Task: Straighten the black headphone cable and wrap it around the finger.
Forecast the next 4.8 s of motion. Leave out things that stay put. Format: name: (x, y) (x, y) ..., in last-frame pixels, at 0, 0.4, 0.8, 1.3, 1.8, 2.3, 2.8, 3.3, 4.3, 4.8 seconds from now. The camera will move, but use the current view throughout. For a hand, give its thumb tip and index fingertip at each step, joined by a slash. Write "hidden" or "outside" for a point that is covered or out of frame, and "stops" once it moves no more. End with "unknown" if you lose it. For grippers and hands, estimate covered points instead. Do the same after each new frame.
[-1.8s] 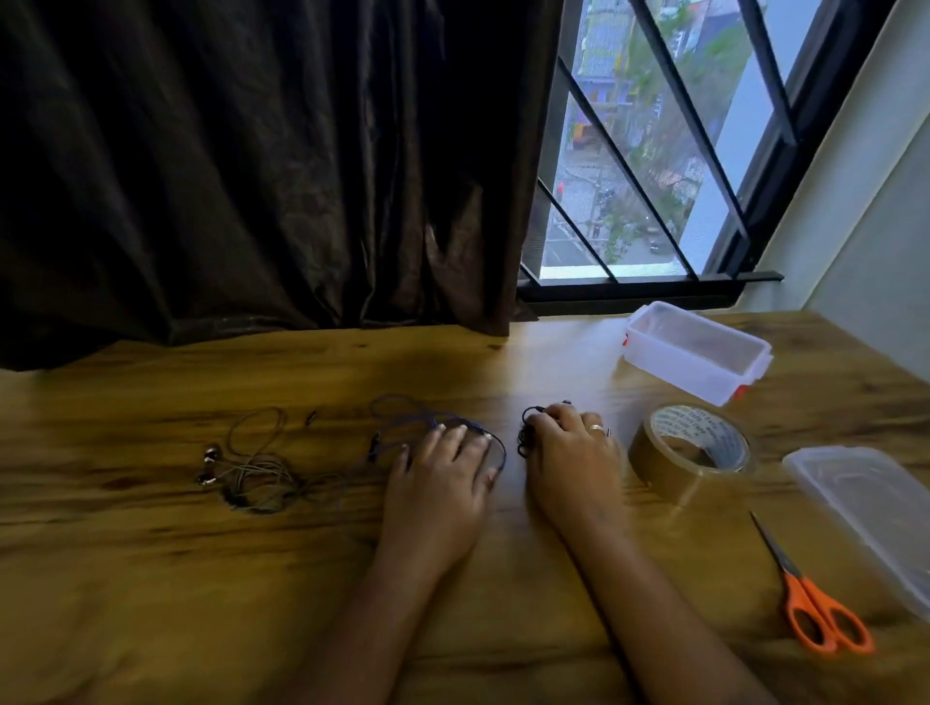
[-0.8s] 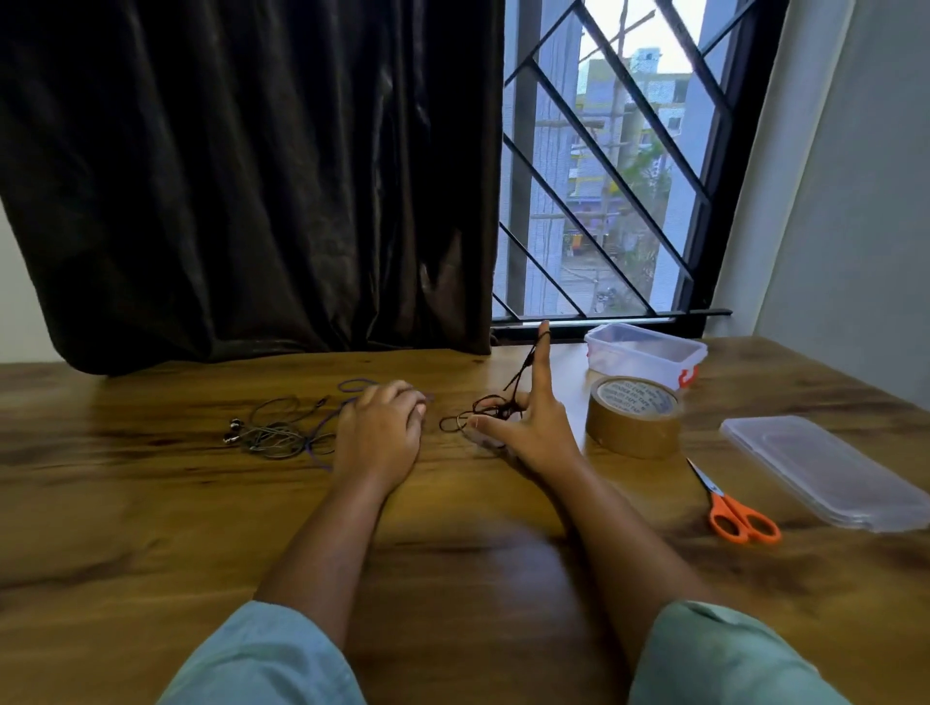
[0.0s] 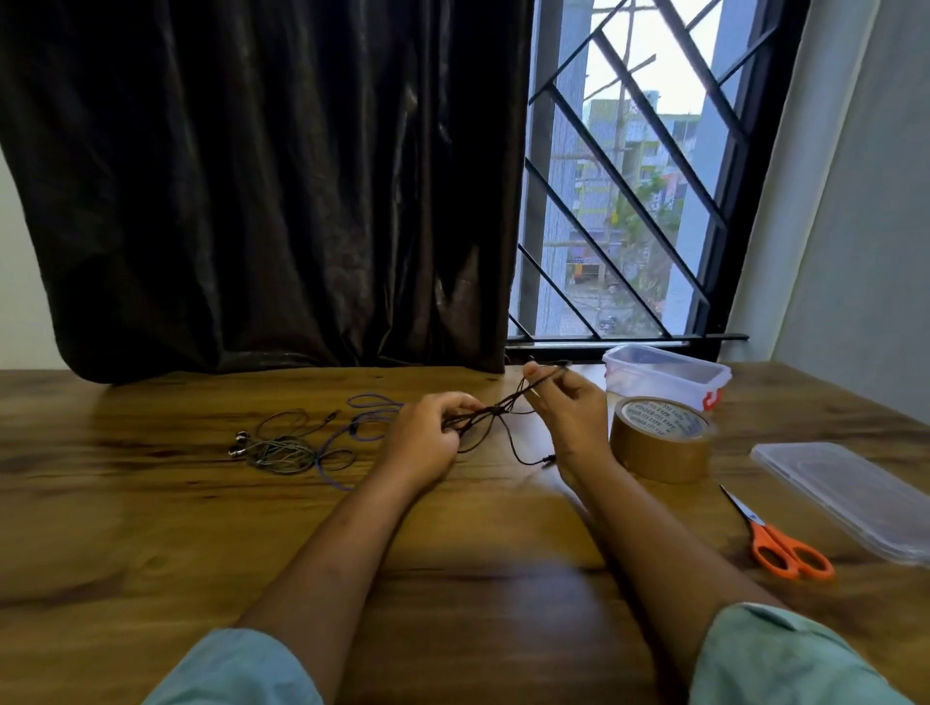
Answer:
black wired earphones: (497, 414) (484, 423) (464, 404) (475, 424) (493, 403) (479, 400) (476, 406) (466, 406) (474, 418) (484, 414)
left hand: (447, 429)/(485, 405) (436, 419)/(452, 391) (441, 397)/(443, 357) (456, 379)/(453, 369) (487, 384)/(485, 381) (466, 384)/(465, 387) (451, 374)/(474, 375) (439, 378)/(452, 373) (463, 378)/(470, 387) (469, 378)/(447, 369)
right hand: (526, 367)/(524, 374) (526, 380)/(504, 372) (545, 427)/(493, 420) (474, 407)/(474, 409) (489, 378)/(498, 384) (508, 393)/(510, 353) (496, 377)/(475, 374) (469, 399)/(473, 408) (502, 398)/(515, 376) (501, 377)/(483, 379)

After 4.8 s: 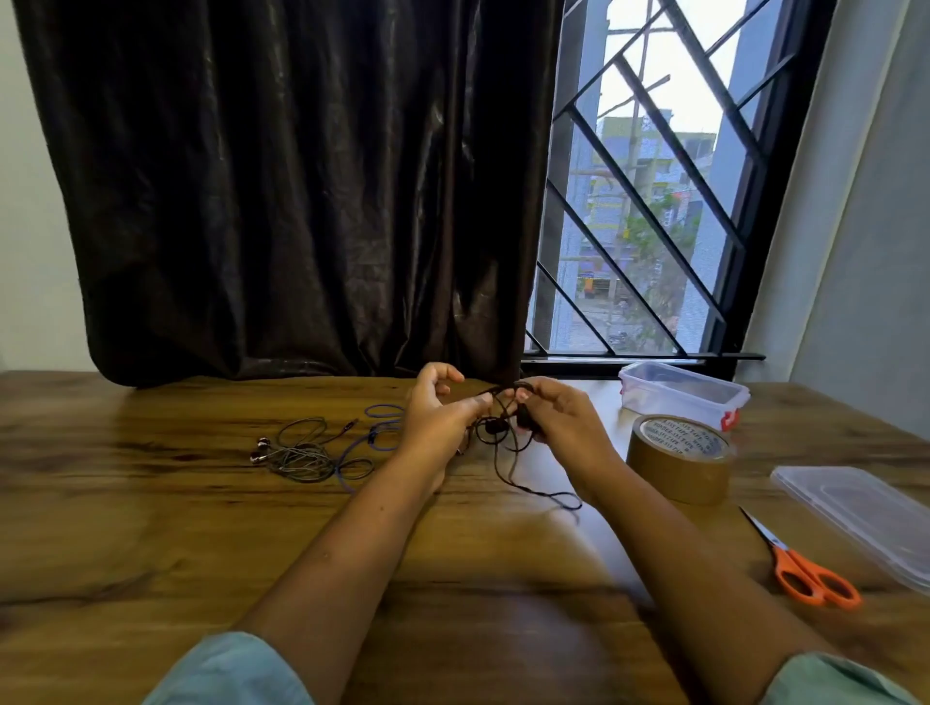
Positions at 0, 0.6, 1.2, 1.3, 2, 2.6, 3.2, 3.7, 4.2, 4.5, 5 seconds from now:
black wired earphones: (503, 429) (508, 452) (504, 446) (504, 446) (530, 461) (539, 481) (493, 446) (502, 438) (510, 431) (507, 448) (510, 445)
left hand: (488, 392)/(468, 383) (453, 370)/(488, 386) (500, 456)/(454, 409) (496, 456)/(463, 402) (530, 490)/(536, 409) (526, 421)/(531, 393) (422, 375)/(449, 379) (456, 350)/(495, 412) (440, 361)/(444, 377) (465, 358)/(485, 344) (465, 362)/(474, 413)
right hand: (521, 392)/(503, 394) (601, 360)/(562, 404) (590, 356)/(516, 362) (576, 356)/(520, 365) (631, 334)/(575, 326) (619, 333)/(512, 341) (640, 334)/(532, 376) (535, 382)/(533, 425) (578, 405)/(561, 363) (530, 414)/(557, 406) (594, 346)/(549, 377)

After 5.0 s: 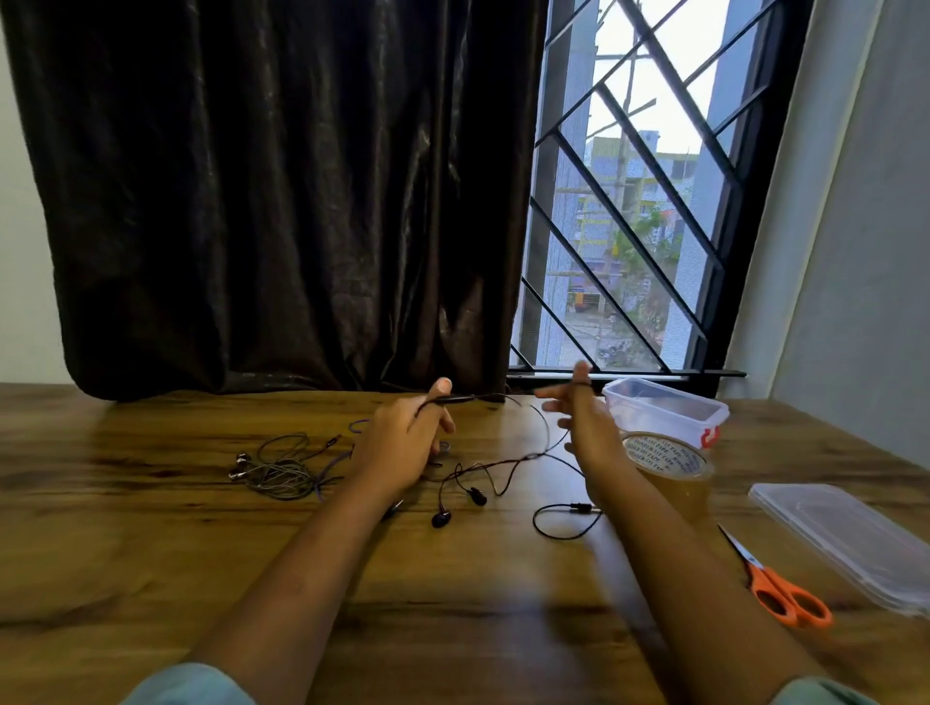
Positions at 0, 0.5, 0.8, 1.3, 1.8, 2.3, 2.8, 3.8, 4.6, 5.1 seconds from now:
black wired earphones: (491, 462) (489, 478) (472, 476) (507, 461) (502, 436) (529, 433) (501, 445) (520, 506) (484, 437) (513, 462)
left hand: (447, 379)/(456, 430) (474, 388)/(448, 423) (413, 346)/(479, 398) (452, 418)/(431, 431) (374, 352)/(377, 346) (409, 371)/(422, 363) (336, 324)/(360, 322) (498, 503)/(501, 494) (301, 392)/(310, 384) (481, 463)/(476, 457)
right hand: (574, 364)/(532, 394) (502, 399)/(476, 459) (466, 501)/(470, 483) (554, 422)/(556, 421) (569, 440)/(557, 447) (590, 385)/(558, 404) (538, 394)/(548, 384) (592, 366)/(515, 410) (556, 412)/(545, 387) (566, 395)/(607, 344)

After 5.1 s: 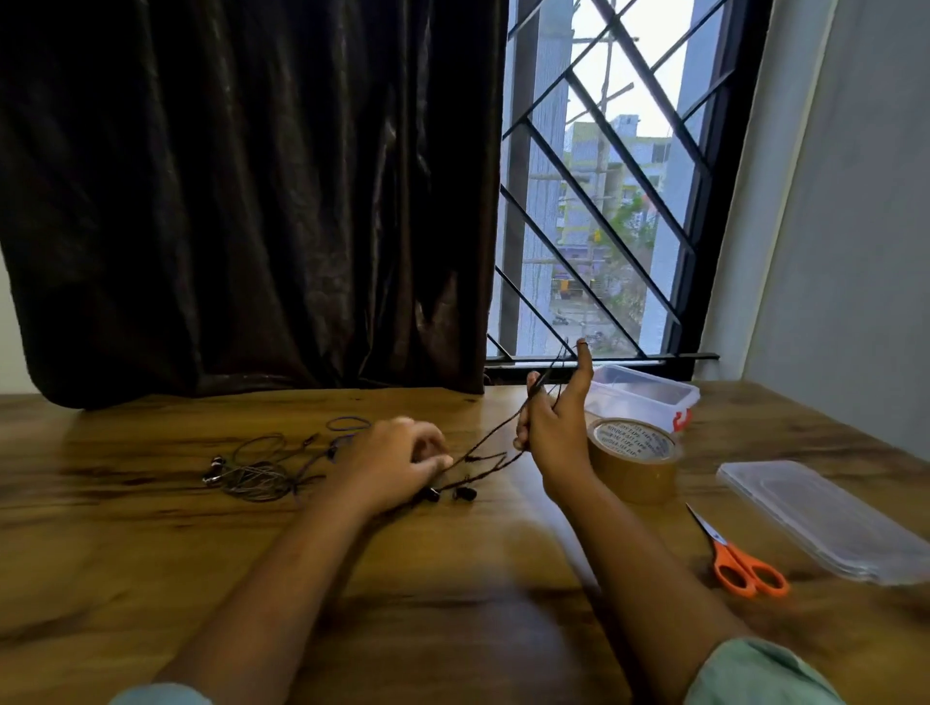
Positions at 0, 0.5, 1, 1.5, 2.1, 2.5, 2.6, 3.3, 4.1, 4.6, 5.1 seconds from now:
black wired earphones: (487, 454) (494, 478) (510, 452) (494, 492) (487, 477) (476, 439) (472, 435) (453, 481) (441, 458) (414, 476) (470, 517)
left hand: (454, 456)/(451, 450) (462, 473)/(456, 470) (270, 395)/(284, 385) (507, 431)/(505, 432) (442, 394)/(465, 405) (374, 372)/(401, 378) (363, 371)/(389, 376) (461, 407)/(475, 402) (367, 359)/(388, 366) (370, 358)/(382, 365) (490, 458)/(493, 405)
right hand: (537, 385)/(576, 333) (502, 405)/(501, 413) (559, 370)/(560, 365) (508, 378)/(522, 351) (568, 355)/(516, 371) (561, 367)/(552, 378) (553, 375)/(546, 379) (458, 446)/(452, 411) (561, 371)/(556, 386) (545, 365)/(534, 374) (545, 358)/(483, 436)

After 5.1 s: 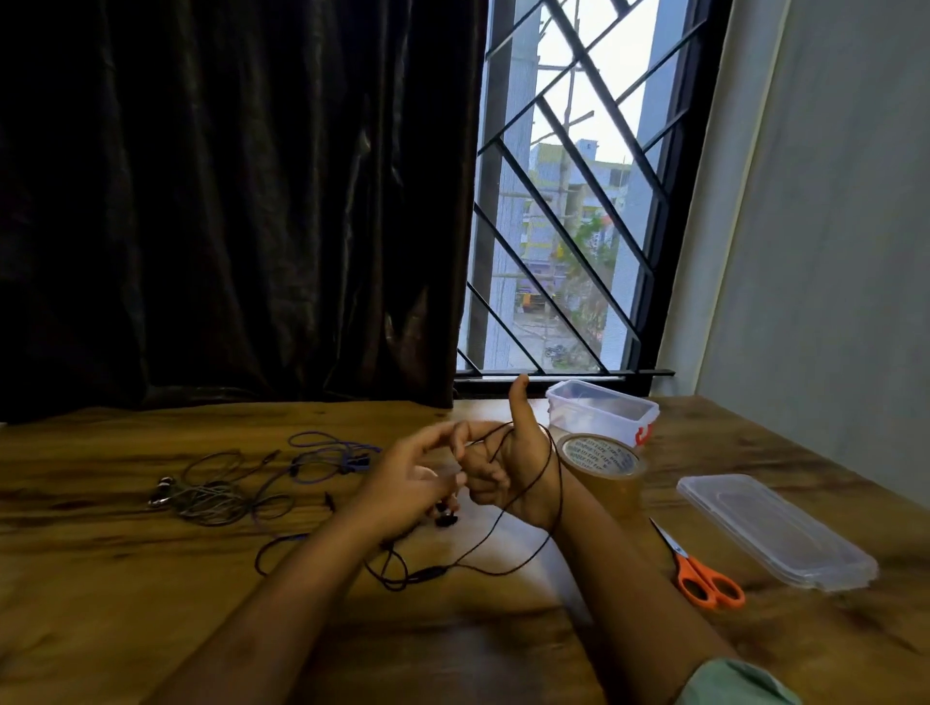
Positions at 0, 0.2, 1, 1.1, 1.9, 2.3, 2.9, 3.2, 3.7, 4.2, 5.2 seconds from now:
black wired earphones: (443, 538) (453, 539) (458, 547) (457, 549) (441, 532) (426, 535) (438, 495) (446, 481) (475, 485) (468, 505) (493, 510)
left hand: (463, 477)/(467, 423) (471, 473)/(474, 450) (472, 481)/(469, 421) (470, 475)/(457, 423) (439, 491)/(443, 502) (419, 490)/(433, 502) (435, 483)/(442, 482) (409, 436)/(416, 458) (426, 437)/(417, 456) (430, 431)/(422, 446) (399, 435)/(409, 448)
right hand: (520, 377)/(458, 455) (519, 374)/(445, 448) (476, 392)/(462, 438) (476, 404)/(469, 426) (437, 482)/(431, 469) (435, 530)/(427, 530) (456, 477)/(448, 465) (502, 447)/(500, 427) (516, 422)/(496, 413) (476, 423)/(454, 423) (561, 406)/(546, 394)

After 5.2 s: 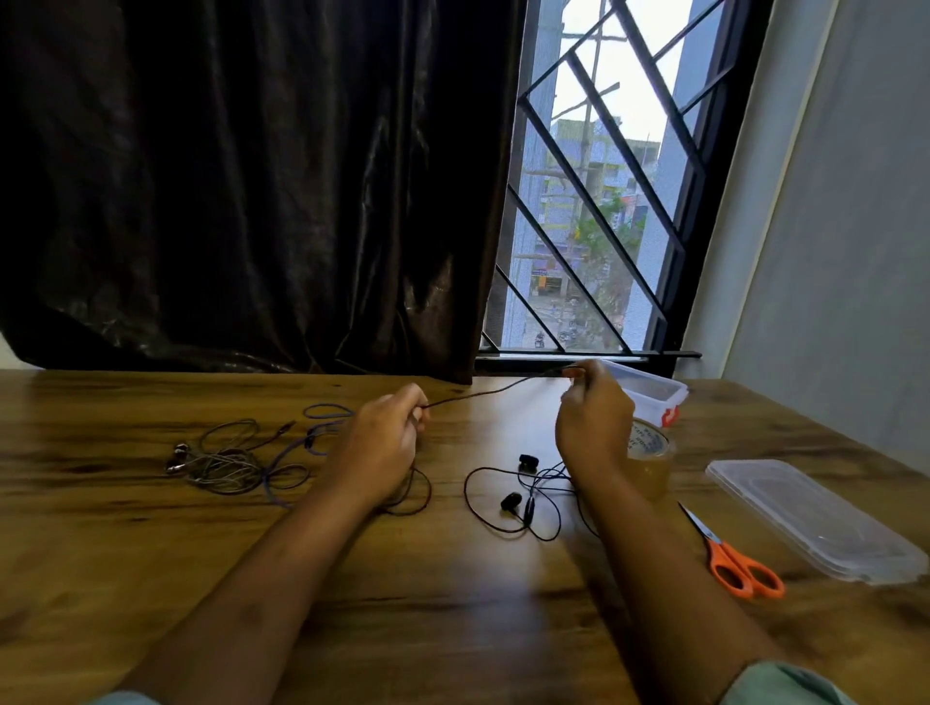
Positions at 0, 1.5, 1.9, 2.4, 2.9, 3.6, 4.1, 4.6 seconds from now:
black wired earphones: (511, 487) (490, 505) (505, 493) (489, 513) (494, 508) (491, 503) (494, 509) (484, 510)
left hand: (415, 407)/(426, 420) (449, 399)/(451, 419) (446, 388)/(462, 407) (411, 405)/(426, 368) (458, 403)/(491, 379) (441, 407)/(441, 357) (455, 396)/(492, 381) (409, 364)/(407, 328)
right hand: (587, 381)/(571, 369) (447, 417)/(430, 410) (522, 392)/(503, 399) (437, 431)/(431, 434) (481, 405)/(477, 405) (460, 401)/(469, 405) (470, 416)/(451, 416) (433, 475)/(427, 469)

